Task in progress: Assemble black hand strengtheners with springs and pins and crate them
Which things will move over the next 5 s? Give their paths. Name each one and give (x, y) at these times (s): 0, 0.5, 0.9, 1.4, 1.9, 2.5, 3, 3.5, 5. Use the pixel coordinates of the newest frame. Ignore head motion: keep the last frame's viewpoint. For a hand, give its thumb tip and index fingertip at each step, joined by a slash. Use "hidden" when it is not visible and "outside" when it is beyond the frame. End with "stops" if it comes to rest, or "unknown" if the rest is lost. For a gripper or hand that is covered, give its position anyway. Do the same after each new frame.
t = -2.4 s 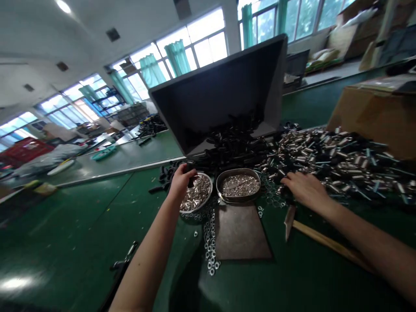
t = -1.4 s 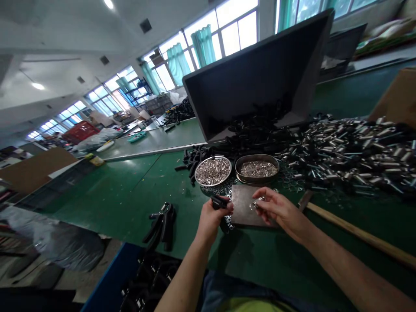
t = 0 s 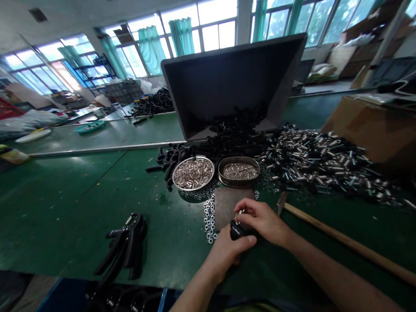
black slotted gripper handle: (237, 232) (226, 225) (235, 238) (231, 231) (222, 229) (221, 227) (220, 214) (231, 218) (233, 219)
silver coil spring: (240, 212) (230, 209) (237, 210) (238, 206) (213, 205) (213, 203) (218, 197) (235, 204) (237, 205)
adjustment screw with black knob: hidden hidden hidden hidden (252, 197) (229, 214) (232, 213) hidden hidden
left hand: (257, 242)/(248, 236) (229, 218)/(235, 221) (233, 211)/(244, 227) (233, 211)/(242, 222) (215, 206)/(221, 214) (219, 208)/(222, 213) (226, 208)/(218, 207) (243, 228)/(231, 211) (243, 231)/(234, 206)
right hand: (237, 216)/(234, 215) (257, 189)/(257, 190) (238, 214)/(236, 217) (274, 171)/(269, 168) (258, 198)/(252, 187) (235, 220)/(230, 208) (234, 207)/(230, 209) (202, 173)/(200, 174) (239, 187)/(233, 188)

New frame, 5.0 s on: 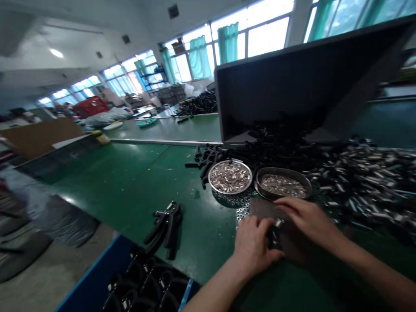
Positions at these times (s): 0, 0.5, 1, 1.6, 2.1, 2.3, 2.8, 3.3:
black slotted gripper handle: (273, 237) (266, 230) (260, 223) (272, 244) (279, 232) (274, 238) (275, 239) (275, 241)
wooden-handled hammer: outside outside outside outside outside outside (406, 280) (375, 276)
silver coil spring: (280, 223) (278, 220) (276, 218) (273, 214) (281, 214) (284, 221) (285, 227) hidden
adjustment screw with black knob: hidden hidden hidden (278, 225) (280, 235) (280, 238) (281, 247) (282, 249)

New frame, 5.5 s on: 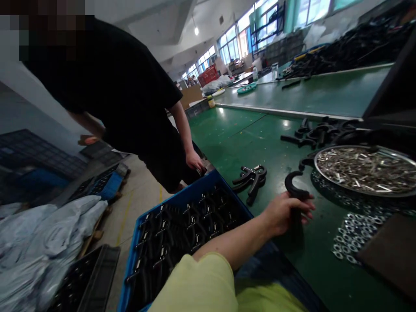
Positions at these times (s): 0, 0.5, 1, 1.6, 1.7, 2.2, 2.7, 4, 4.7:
black hooked gripper handle: (296, 205) (233, 235) (283, 221) (386, 280) (386, 284) (364, 265) (362, 273) (380, 262) (380, 262)
left hand: (311, 209)/(313, 199) (234, 233)/(230, 228) (292, 209)/(295, 213) outside outside outside/(402, 244) outside/(398, 250) (360, 168)/(360, 169) (395, 251)/(388, 246)

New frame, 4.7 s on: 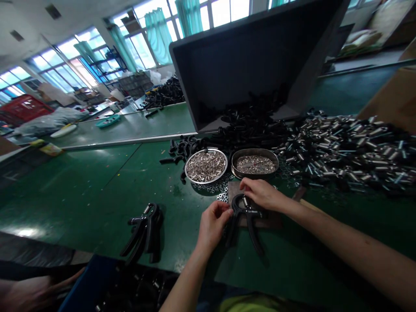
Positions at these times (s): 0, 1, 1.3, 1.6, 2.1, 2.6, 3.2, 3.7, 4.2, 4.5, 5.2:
black slotted gripper handle: (252, 230) (253, 227) (253, 228) (253, 228) (229, 210) (234, 205) (235, 207) (235, 207) (235, 207) (236, 208) (239, 212)
black hooked gripper handle: (233, 220) (236, 211) (232, 215) (234, 217) (249, 216) (255, 218) (256, 219) stops
wooden-handled hammer: (328, 217) (307, 213) (312, 235) (323, 247) (353, 234) (331, 218) (331, 218) hidden hidden hidden hidden
adjustment screw with black knob: (261, 215) (263, 214) (263, 214) (262, 214) (229, 197) (232, 200) hidden hidden (226, 204) (230, 201) (228, 200)
left hand: (232, 210)/(230, 208) (244, 213)/(247, 210) (239, 219)/(238, 201) (237, 222)/(240, 205) (255, 226)/(247, 209) (250, 223)/(249, 210) (254, 168)/(251, 166) (252, 159)/(251, 157) (229, 198)/(224, 198) (237, 210)/(235, 210) (235, 209)/(235, 211)
right hand: (246, 192)/(240, 190) (281, 200)/(268, 188) (277, 214)/(259, 201) (289, 224)/(271, 207) (288, 183)/(282, 181) (252, 169)/(254, 169) (265, 155)/(262, 159) unknown

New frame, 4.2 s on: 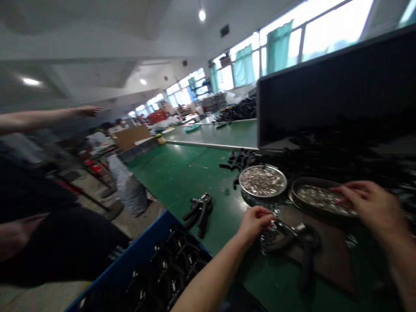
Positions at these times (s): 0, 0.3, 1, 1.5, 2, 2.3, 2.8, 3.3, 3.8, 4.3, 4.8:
black slotted gripper handle: (282, 240) (283, 241) (287, 248) (287, 249) (285, 253) (284, 253) (286, 258) (288, 251) (281, 250) (277, 250) (275, 256)
wooden-handled hammer: hidden hidden hidden hidden hidden hidden hidden hidden outside (387, 268) (396, 278)
left hand: (280, 218)/(274, 217) (287, 235)/(284, 235) (285, 233)/(284, 235) (287, 235)/(286, 236) (287, 230)/(286, 231) (288, 229)/(287, 231) (288, 229)/(286, 231) (303, 240)/(302, 239) (304, 239)/(301, 237) (301, 234)/(299, 233) (302, 243)/(302, 240)
right hand: (344, 191)/(342, 192) (316, 219)/(316, 220) (306, 224)/(306, 226) (309, 225)/(307, 226) (306, 223)/(306, 225) (306, 223)/(305, 223) (305, 224)/(305, 224) (329, 239)/(323, 229) outside (378, 264)/(369, 261) (391, 276)/(385, 276)

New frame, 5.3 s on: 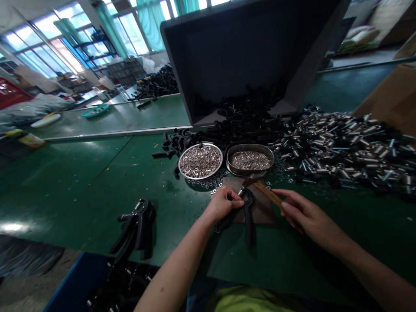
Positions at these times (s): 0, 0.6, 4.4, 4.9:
black slotted gripper handle: (226, 219) (224, 222) (119, 218) (111, 229)
black hooked gripper handle: (249, 217) (249, 218) (141, 224) (137, 228)
wooden-handled hammer: (289, 209) (303, 205) (333, 218) (333, 218)
silver coil spring: (241, 192) (240, 194) (136, 200) (131, 201)
left hand: (242, 204)/(240, 203) (243, 204)/(237, 197) (124, 220)/(119, 212) (215, 213)/(215, 207)
right hand: (280, 201)/(271, 192) (286, 199)/(274, 180) (268, 139)/(262, 135) (277, 133)/(274, 131)

